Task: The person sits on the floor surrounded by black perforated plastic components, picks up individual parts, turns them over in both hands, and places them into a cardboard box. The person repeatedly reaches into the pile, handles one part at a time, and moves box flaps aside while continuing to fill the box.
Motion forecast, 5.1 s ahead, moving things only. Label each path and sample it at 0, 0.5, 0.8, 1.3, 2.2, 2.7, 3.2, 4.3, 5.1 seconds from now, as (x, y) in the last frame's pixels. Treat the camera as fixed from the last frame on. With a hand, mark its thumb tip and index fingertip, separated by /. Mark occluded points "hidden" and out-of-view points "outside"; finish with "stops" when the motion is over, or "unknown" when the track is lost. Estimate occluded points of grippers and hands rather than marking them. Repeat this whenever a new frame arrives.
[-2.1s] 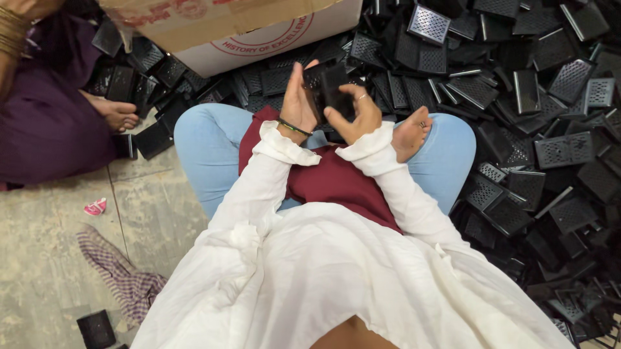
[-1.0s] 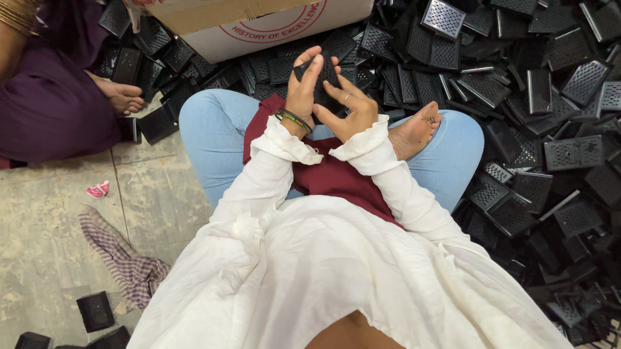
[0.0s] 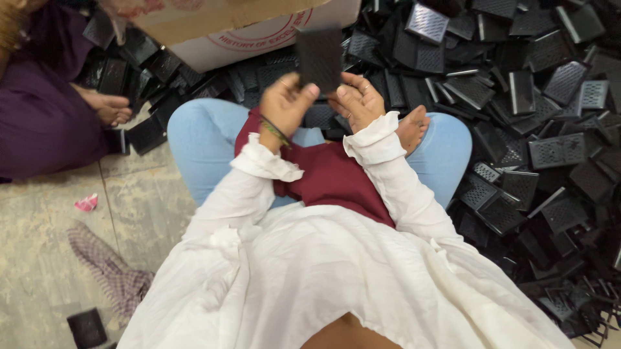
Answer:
black plastic case half: hidden hidden hidden hidden (267, 92) (314, 131) hidden hidden hidden
black perforated plastic case: hidden hidden hidden hidden hidden (337, 79) (316, 89) (313, 89) (305, 92)
left hand: (311, 81)/(304, 77) outside (299, 80)/(299, 71) (299, 85)/(299, 81) (250, 61)/(256, 57) (325, 80)/(334, 88) (276, 51)/(313, 51) (267, 50)/(309, 46) (294, 61)/(306, 49)
right hand: (346, 89)/(346, 77) (419, 36)/(429, 4) (393, 61)/(400, 33) (427, 25)/outside (392, 80)/(401, 57) (342, 91)/(354, 70) (317, 107)/(326, 79) (314, 115)/(321, 86) (324, 107)/(322, 86)

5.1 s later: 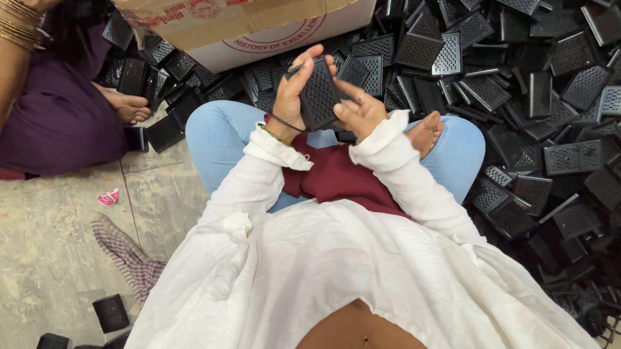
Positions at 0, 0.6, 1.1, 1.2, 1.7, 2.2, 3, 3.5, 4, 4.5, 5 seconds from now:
black perforated plastic case: (318, 93) (302, 38) hidden hidden hidden hidden hidden hidden hidden hidden hidden
black perforated plastic case: hidden hidden hidden (368, 85) (367, 83) (326, 82) (321, 73) (287, 1) hidden hidden hidden
left hand: (308, 63)/(320, 49) (310, 68)/(291, 80) outside (340, 54)/(336, 35) (318, 67)/(307, 44) (275, 50)/(309, 39) (307, 52)/(318, 34) (304, 25)/(280, 5) unknown
right hand: (337, 108)/(335, 87) (358, 79)/(367, 60) (348, 113)/(356, 73) (354, 119)/(361, 86) (350, 111)/(346, 98) (321, 104)/(332, 79) (338, 87)/(339, 65) (356, 74)/(362, 64) (360, 89)/(379, 64) (337, 125)/(346, 117) (344, 137)/(350, 125)

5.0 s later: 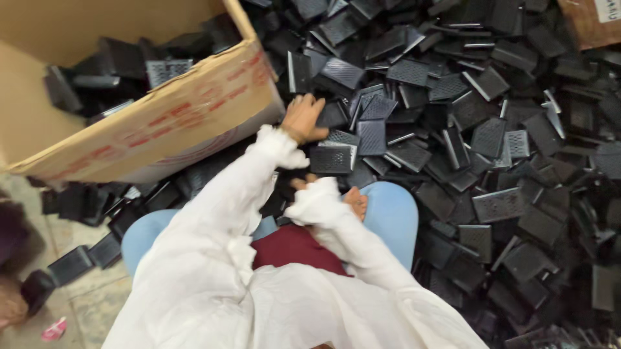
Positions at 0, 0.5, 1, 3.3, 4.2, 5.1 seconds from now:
black perforated plastic case: hidden (273, 176) (261, 164) hidden hidden hidden
black perforated plastic case: hidden hidden hidden hidden (310, 161) (259, 192)
left hand: (326, 129)/(323, 99) (255, 167)/(252, 139) (219, 150)/(249, 132) unknown
right hand: (294, 213)/(299, 198) (274, 189)/(277, 163) (259, 182)/(260, 153) (271, 192)/(277, 176) (328, 187)/(326, 169) (271, 219)/(266, 178)

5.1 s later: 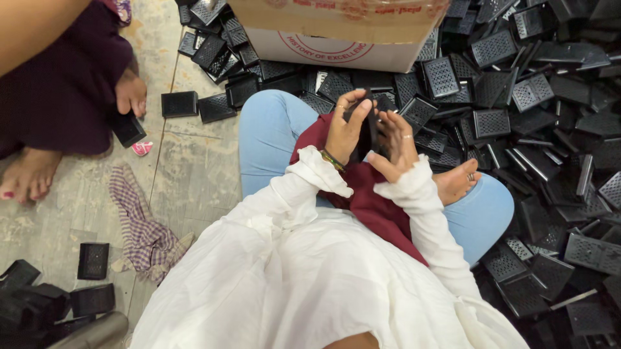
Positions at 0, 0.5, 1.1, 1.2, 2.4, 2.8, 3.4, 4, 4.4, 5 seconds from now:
black perforated plastic case: (369, 126) (376, 126) (370, 140) (370, 140) (379, 115) (382, 124) hidden hidden hidden hidden
black perforated plastic case: hidden hidden hidden hidden hidden hidden hidden (409, 110) (419, 115) (381, 113)
left hand: (366, 106)/(366, 96) (344, 99)/(363, 99) (375, 118)/(372, 109) (374, 118)/(371, 109) (369, 141)/(370, 126) (366, 129)/(366, 112) unknown
right hand: (369, 154)/(387, 115) (375, 146)/(389, 126) (366, 164)/(379, 137) (367, 165)/(379, 139) (391, 134)/(391, 119) (405, 113)/(401, 103) (410, 100)/(429, 74) (407, 109)/(411, 99) (430, 111)/(445, 97) (376, 119)/(393, 97)

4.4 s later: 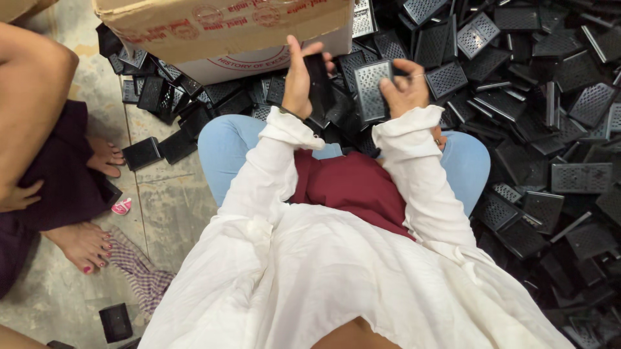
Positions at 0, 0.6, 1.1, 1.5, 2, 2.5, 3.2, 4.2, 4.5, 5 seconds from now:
black perforated plastic case: (375, 91) (336, 102) (331, 107) (333, 96) hidden hidden hidden hidden hidden hidden
black perforated plastic case: hidden hidden hidden hidden hidden hidden (301, 100) (318, 104) (323, 110) (320, 113)
left hand: (294, 41)/(323, 43) (296, 63)/(335, 61) (326, 81)/(333, 69) (317, 65)/(339, 71) (294, 23)/(281, 6) (260, 25)/(232, 9) (271, 73)/(301, 73) (282, 83)/(310, 72) (293, 98)/(319, 86) (283, 94)/(311, 82)
right hand: (384, 84)/(395, 65) (332, 111)/(343, 83) (331, 116)/(337, 91) (351, 105)/(344, 95) (386, 65)/(391, 51) (337, 95)/(341, 94) (351, 71)/(360, 54) (314, 121)/(321, 94) (318, 121)/(324, 91) (315, 133)/(322, 102)

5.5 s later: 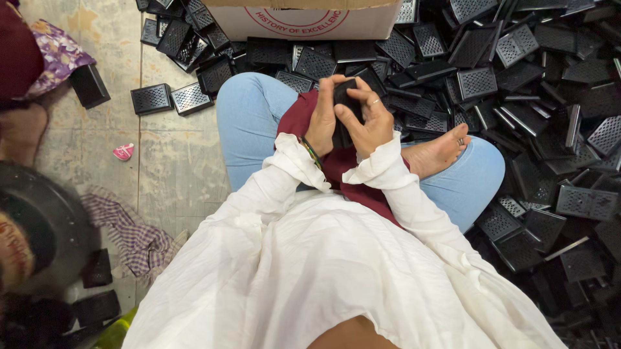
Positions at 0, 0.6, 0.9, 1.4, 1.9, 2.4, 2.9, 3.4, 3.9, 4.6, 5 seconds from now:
black perforated plastic case: (346, 105) (331, 99) (327, 102) (320, 92) (305, 58) hidden hidden hidden hidden hidden hidden
plain black plastic case half: (89, 85) (89, 85) (89, 85) (89, 85) (89, 85) (89, 85) (97, 66) (118, 78) (176, 121) (186, 147) (180, 145)
black perforated plastic case half: (190, 98) (190, 98) (190, 98) (190, 98) (190, 98) (190, 98) (190, 98) (190, 98) (207, 111) (201, 123) (200, 121)
left hand: (321, 83)/(344, 79) (307, 72)/(330, 66) (321, 75)/(329, 70) (291, 58)/(321, 56) (302, 90)/(297, 70) (138, 73)/(95, 76) (131, 64)/(109, 69) (151, 92)/(119, 78) (193, 130)/(179, 92) (211, 139)/(203, 150) (194, 132)/(194, 128)
right hand: (339, 108)/(349, 87) (327, 133)/(341, 97) (327, 137)/(339, 101) (343, 107)/(337, 98) (322, 82)/(323, 61) outside outside (215, 91)/(207, 71) (209, 101)/(200, 88) (216, 146)/(209, 132) (197, 135)/(206, 113)

